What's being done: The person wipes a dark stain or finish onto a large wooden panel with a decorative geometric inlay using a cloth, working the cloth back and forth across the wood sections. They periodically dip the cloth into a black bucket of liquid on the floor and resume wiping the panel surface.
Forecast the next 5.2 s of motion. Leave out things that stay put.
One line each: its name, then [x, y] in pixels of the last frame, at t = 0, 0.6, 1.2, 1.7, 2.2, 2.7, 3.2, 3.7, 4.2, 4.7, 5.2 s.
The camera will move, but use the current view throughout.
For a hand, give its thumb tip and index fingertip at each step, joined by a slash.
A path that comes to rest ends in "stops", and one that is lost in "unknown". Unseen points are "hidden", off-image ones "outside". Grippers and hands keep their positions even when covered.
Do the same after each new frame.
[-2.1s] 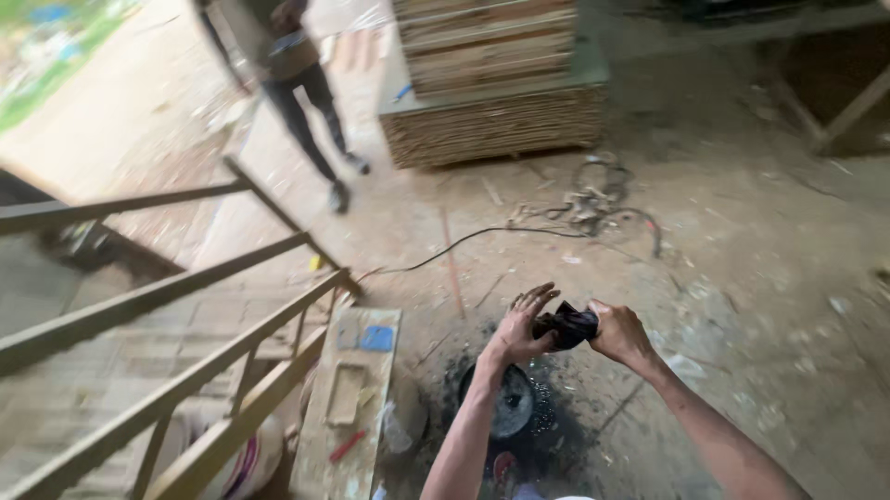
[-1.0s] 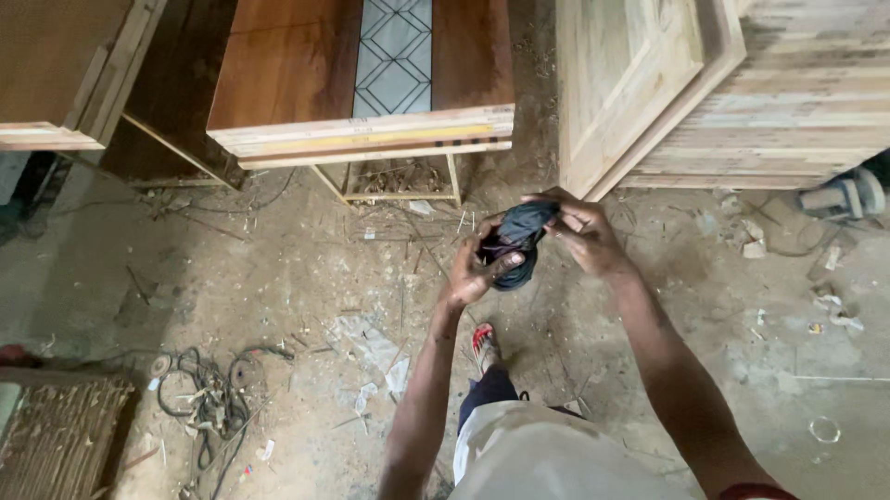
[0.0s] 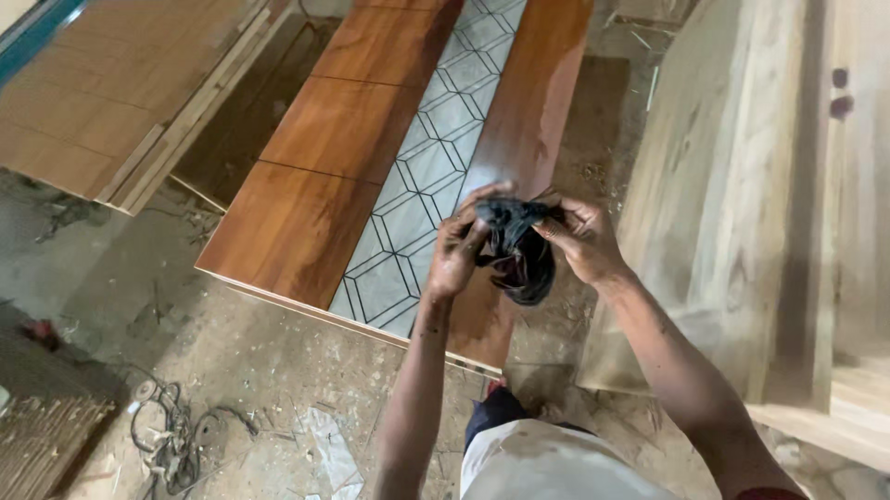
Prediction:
dark wet cloth: [517, 247] [485, 143] [475, 93] [447, 80] [446, 103] [433, 117] [428, 141] [437, 230] [445, 255] [371, 285] [426, 312]
left hand: [495, 220]/[501, 201] [472, 119]/[457, 116] [440, 108]/[423, 106] [440, 78]/[415, 45] [386, 144]/[372, 127] [400, 162]/[369, 154] [411, 198]/[384, 194] [389, 256]/[341, 271] [441, 269]/[411, 276] [363, 297]/[334, 308] [426, 329]/[395, 345]
right hand: [531, 225]/[529, 218] [501, 129]/[491, 119] [506, 54]/[495, 48] [443, 64]/[422, 46] [429, 78]/[413, 62] [423, 83]/[406, 51] [434, 113]/[432, 108] [426, 164]/[412, 155] [455, 262]/[422, 244] [375, 287]/[346, 281] [436, 317]/[403, 316]

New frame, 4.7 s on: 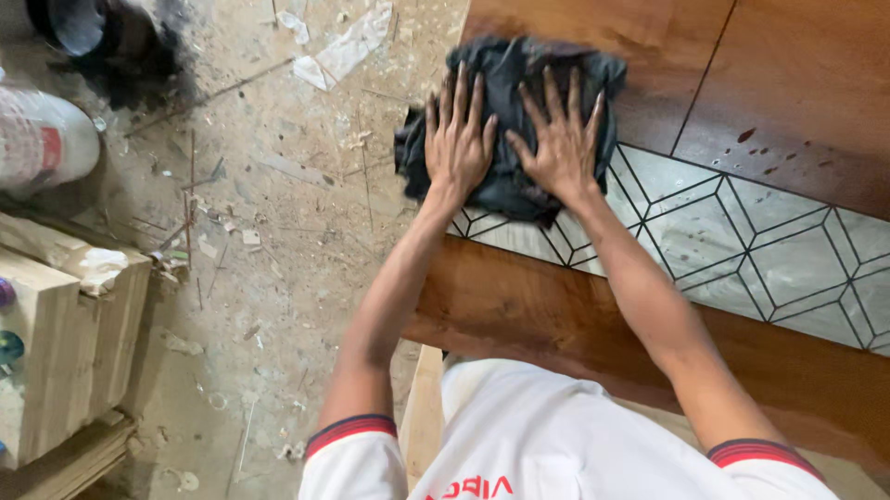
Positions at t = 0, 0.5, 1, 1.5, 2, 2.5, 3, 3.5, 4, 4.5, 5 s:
dark wet cloth: [510, 129] [469, 216] [624, 323] [762, 374] [448, 291] [514, 106] [576, 122] outside [795, 251] [488, 162] [536, 247]
left hand: [494, 118]/[476, 75] [448, 215]/[425, 179] [613, 320]/[609, 280] [767, 380]/[793, 345] [440, 286]/[418, 254] [502, 90]/[485, 43] [563, 99]/[548, 54] outside [792, 243]/[835, 208] [482, 152]/[480, 109] [521, 247]/[497, 215]
right hand: [507, 137]/[520, 86] [461, 231]/[462, 187] [621, 337]/[635, 305] [756, 384]/[801, 376] [454, 300]/[452, 262] [508, 106]/[518, 50] [584, 117]/[602, 61] outside [784, 255]/[825, 239] [489, 172]/[511, 132] [536, 266]/[534, 225]

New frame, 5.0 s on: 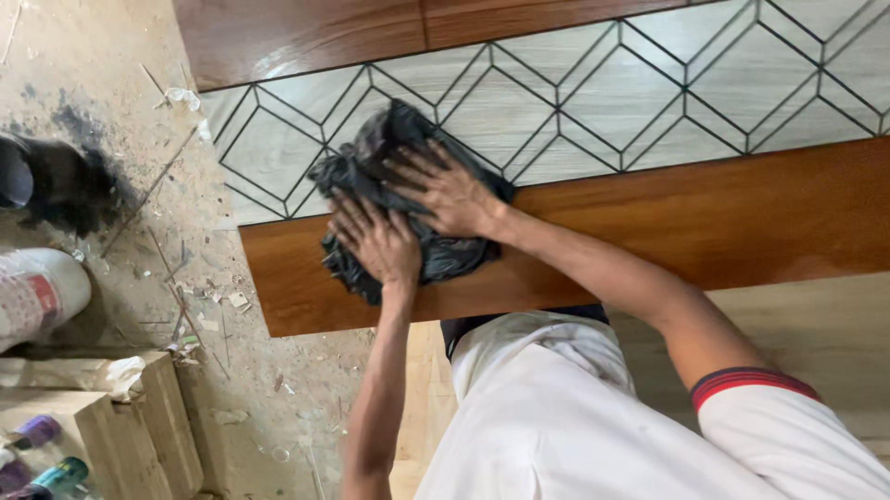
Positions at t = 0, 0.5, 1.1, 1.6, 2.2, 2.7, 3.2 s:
dark wet cloth: [406, 201] [802, 180] [439, 265] [444, 257] outside [857, 182] [533, 129]
left hand: [394, 207]/[356, 188] [795, 183]/[807, 129] [428, 268]/[401, 238] [435, 257]/[401, 236] outside [847, 177]/[852, 130] [517, 135]/[476, 127]
right hand: [412, 219]/[386, 182] [802, 196]/[829, 157] [445, 279]/[449, 235] [456, 272]/[435, 236] outside [845, 194]/[877, 154] [548, 135]/[516, 104]

